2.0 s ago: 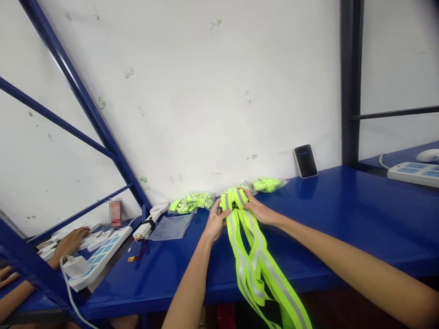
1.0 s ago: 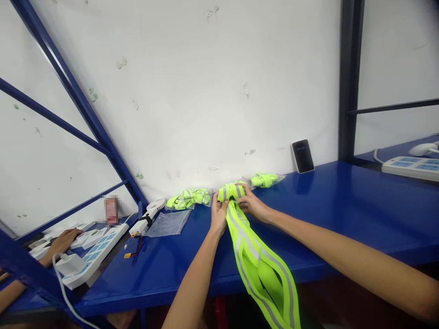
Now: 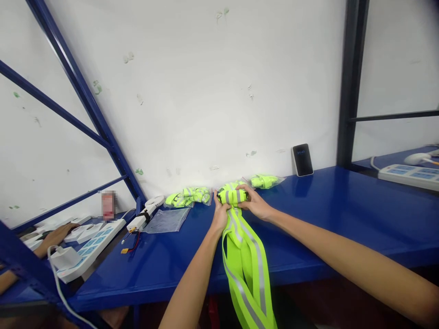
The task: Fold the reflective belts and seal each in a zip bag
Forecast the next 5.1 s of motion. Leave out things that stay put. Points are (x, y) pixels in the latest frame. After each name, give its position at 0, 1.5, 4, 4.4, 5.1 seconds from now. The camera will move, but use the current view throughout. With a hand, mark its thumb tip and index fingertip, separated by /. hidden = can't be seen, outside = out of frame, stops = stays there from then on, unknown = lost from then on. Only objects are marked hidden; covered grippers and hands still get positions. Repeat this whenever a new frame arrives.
neon yellow reflective belt: (240, 238) (237, 226) (246, 212) (242, 208) (238, 219)
left hand: (230, 204)/(217, 190) (221, 194)/(233, 194) (253, 218)/(243, 196) (244, 214)/(233, 195) (233, 212)/(237, 207)
right hand: (239, 205)/(236, 190) (240, 200)/(238, 182) (253, 186)/(259, 181) (249, 187)/(252, 175) (248, 205)/(239, 195)

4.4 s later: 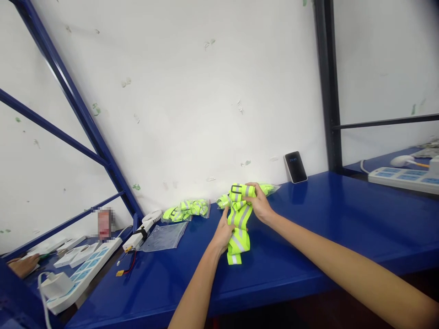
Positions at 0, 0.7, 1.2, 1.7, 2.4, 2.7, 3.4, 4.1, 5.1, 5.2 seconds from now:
neon yellow reflective belt: (239, 219) (236, 231) (230, 234) (232, 225) (230, 215) (231, 213) (230, 216) (231, 221) (231, 233) (229, 234)
left hand: (242, 226)/(231, 206) (231, 225)/(234, 219) (221, 211)/(236, 217) (223, 218)/(232, 213) (232, 230)/(222, 210) (236, 223)/(218, 208) (236, 221)/(231, 213) (225, 212)/(222, 205) (221, 218)/(221, 208) (219, 216)/(220, 209)
right hand: (245, 198)/(247, 186) (245, 216)/(236, 207) (240, 225)/(238, 211) (237, 210)/(238, 213) (232, 217)/(231, 221) (233, 207)/(232, 213) (233, 209)/(232, 205) (232, 216)/(228, 204) (235, 248)/(219, 225) (234, 246)/(218, 225)

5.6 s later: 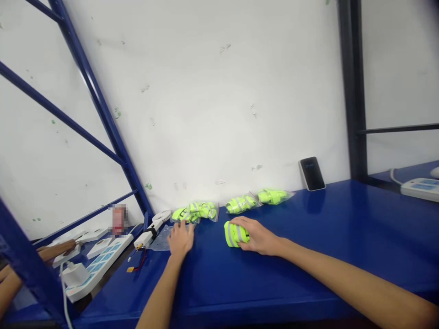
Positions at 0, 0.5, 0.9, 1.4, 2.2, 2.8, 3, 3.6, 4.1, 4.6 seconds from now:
neon yellow reflective belt: (236, 234) (247, 214) (250, 213) (247, 222) (254, 219) (256, 220) (255, 222) (255, 224) (252, 219) (241, 223)
clear plastic zip bag: (168, 238) (204, 233) (229, 230) (226, 217) (224, 223) (223, 230) (224, 231) (225, 234) (227, 229) (223, 229)
left hand: (192, 224)/(188, 222) (217, 234)/(217, 235) (242, 221)/(244, 227) (233, 214)/(236, 212) (247, 229)/(244, 204) (253, 230)/(246, 205) (255, 233)/(245, 205) (257, 234)/(249, 207) (254, 232)/(244, 204) (246, 230)/(241, 209)
right hand: (241, 245)/(228, 224) (247, 219)/(245, 204) (250, 213)/(251, 202) (247, 225)/(244, 212) (249, 220)/(246, 209) (253, 210)/(250, 209) (253, 211)/(254, 213) (251, 213)/(254, 216) (251, 207)/(249, 208) (246, 223)/(245, 217)

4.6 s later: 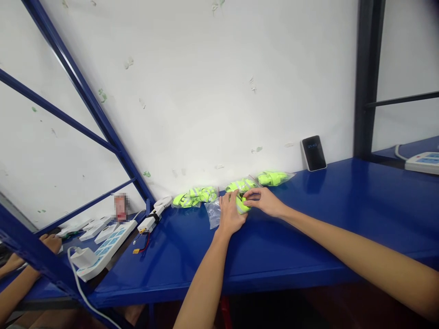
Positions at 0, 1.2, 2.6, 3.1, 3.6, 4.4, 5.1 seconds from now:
neon yellow reflective belt: (240, 205) (228, 218) (229, 223) stops
clear plastic zip bag: (222, 211) (231, 214) (233, 219) stops
left hand: (245, 211)/(240, 191) (251, 210)/(246, 183) (241, 193)/(240, 200) (241, 194)/(242, 200) (241, 200)/(240, 201) (237, 196)/(238, 201) (243, 205)/(243, 206)
right hand: (244, 204)/(244, 199) (240, 204)/(245, 220) (244, 202)/(245, 208) (242, 202)/(243, 207) (243, 201)/(242, 206) (245, 206)/(246, 210) (246, 207)/(249, 214)

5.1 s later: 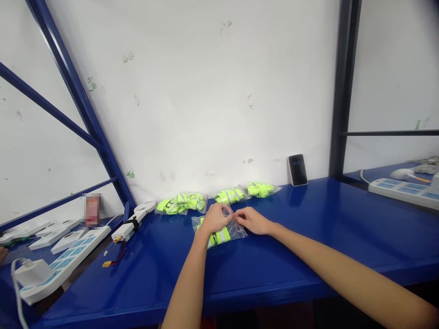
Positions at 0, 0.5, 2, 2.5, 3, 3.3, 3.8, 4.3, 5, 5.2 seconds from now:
clear plastic zip bag: (220, 228) (220, 229) (213, 227) (214, 227) (216, 226) (217, 225) (218, 227) (219, 227) (214, 223) (212, 224)
left hand: (232, 215)/(232, 217) (232, 214)/(231, 217) (224, 208)/(226, 209) (221, 203)/(223, 206) (226, 205)/(226, 210) (225, 204)/(225, 209) (226, 205)/(227, 209) (228, 204)/(230, 207) (215, 199)/(217, 199) (215, 200)/(216, 196)
right hand: (235, 218)/(238, 225) (234, 220)/(239, 227) (231, 218)/(236, 224) (232, 220)/(235, 223) (232, 218)/(234, 222) (233, 216)/(233, 222) (232, 216)/(233, 220) (232, 213)/(232, 218) (236, 219)/(234, 222) (234, 220)/(234, 222)

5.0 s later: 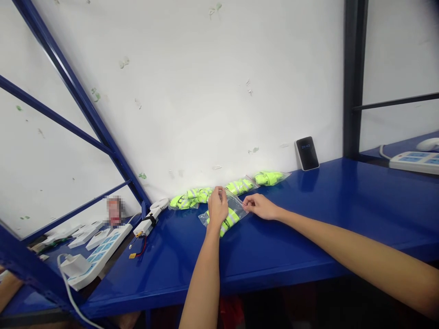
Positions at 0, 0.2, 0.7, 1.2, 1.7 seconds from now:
left hand: (223, 191)/(225, 190) (223, 192)/(223, 188) (234, 196)/(235, 187) (238, 203)/(241, 198) (238, 204)/(243, 201)

